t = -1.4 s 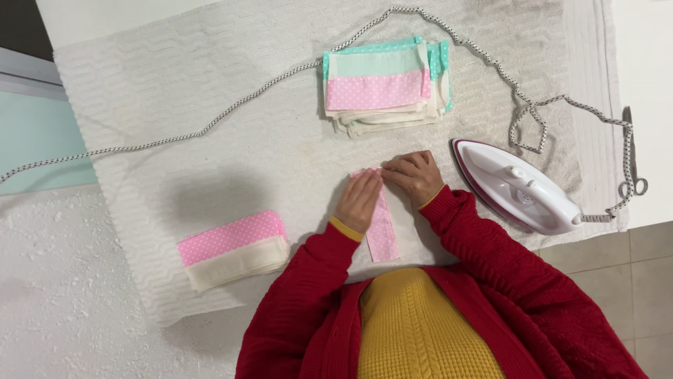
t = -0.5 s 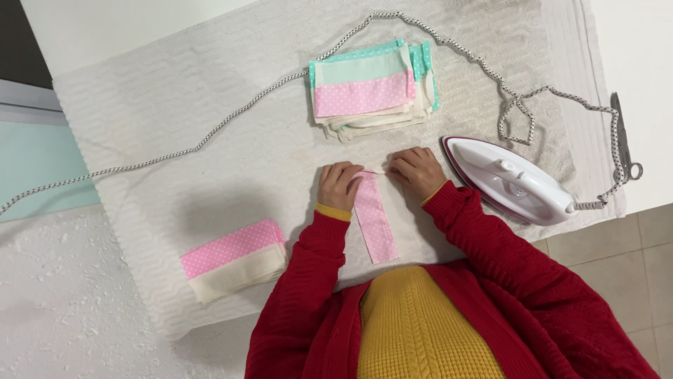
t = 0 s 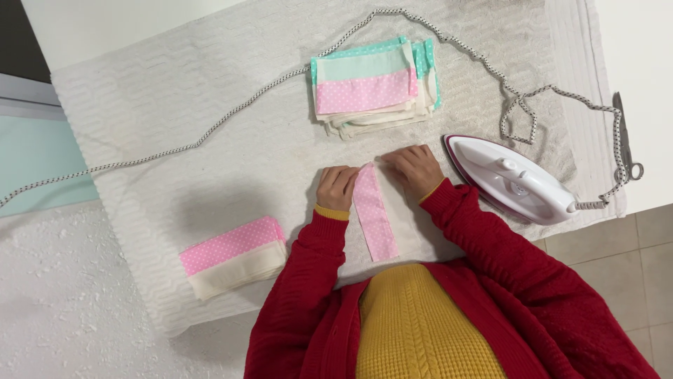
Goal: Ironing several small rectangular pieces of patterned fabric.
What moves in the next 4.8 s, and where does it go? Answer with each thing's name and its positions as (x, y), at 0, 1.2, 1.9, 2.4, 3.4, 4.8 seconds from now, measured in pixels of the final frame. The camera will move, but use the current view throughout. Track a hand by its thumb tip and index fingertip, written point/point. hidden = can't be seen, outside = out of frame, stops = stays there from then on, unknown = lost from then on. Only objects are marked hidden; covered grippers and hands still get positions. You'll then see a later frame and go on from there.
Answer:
white and maroon electric iron: (509, 180) (509, 180) (509, 180) (509, 180) (506, 182) (398, 164)
left hand: (355, 174)/(355, 168) (350, 178)/(353, 171) (361, 197)/(364, 177) (365, 192)/(371, 168) (384, 188)/(388, 163) (347, 206)/(354, 199)
right hand: (388, 170)/(384, 160) (377, 171)/(374, 165) (377, 175)/(370, 167) (394, 174)/(383, 165) (495, 179)/(516, 167) (381, 182)/(394, 164)

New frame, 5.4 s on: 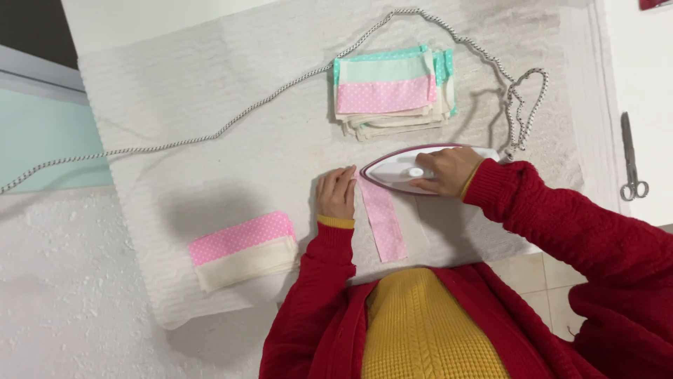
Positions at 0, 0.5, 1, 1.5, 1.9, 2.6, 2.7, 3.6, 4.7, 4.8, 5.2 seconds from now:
white and maroon electric iron: (429, 169) (434, 164) (410, 162) (400, 163) (400, 163) (464, 166) (468, 163) (461, 176) (502, 186) stops
pink polka-dot and cream fabric piece: (394, 216) (396, 215) (394, 216) (394, 216) (394, 216) (394, 216) (394, 216) (391, 214) (366, 215) (366, 218) (376, 218)
left hand: (351, 179)/(351, 165) (355, 180)/(356, 174) (342, 192)/(351, 182) (322, 194)/(333, 194) (324, 197)/(333, 195) (342, 187)/(357, 176) (342, 189)/(357, 175) (377, 173)/(376, 165) (341, 248)/(331, 236) (351, 251)/(345, 238) (363, 256)/(359, 257)
right hand: (413, 185)/(423, 168) (420, 177)/(430, 161) (392, 181)/(407, 164) (382, 178)/(397, 162) (382, 179)/(396, 163) (445, 172)/(457, 156) (446, 175)/(460, 156) (444, 182)/(457, 164) (391, 180)/(398, 149) (384, 179)/(386, 150) (381, 262)/(359, 247)

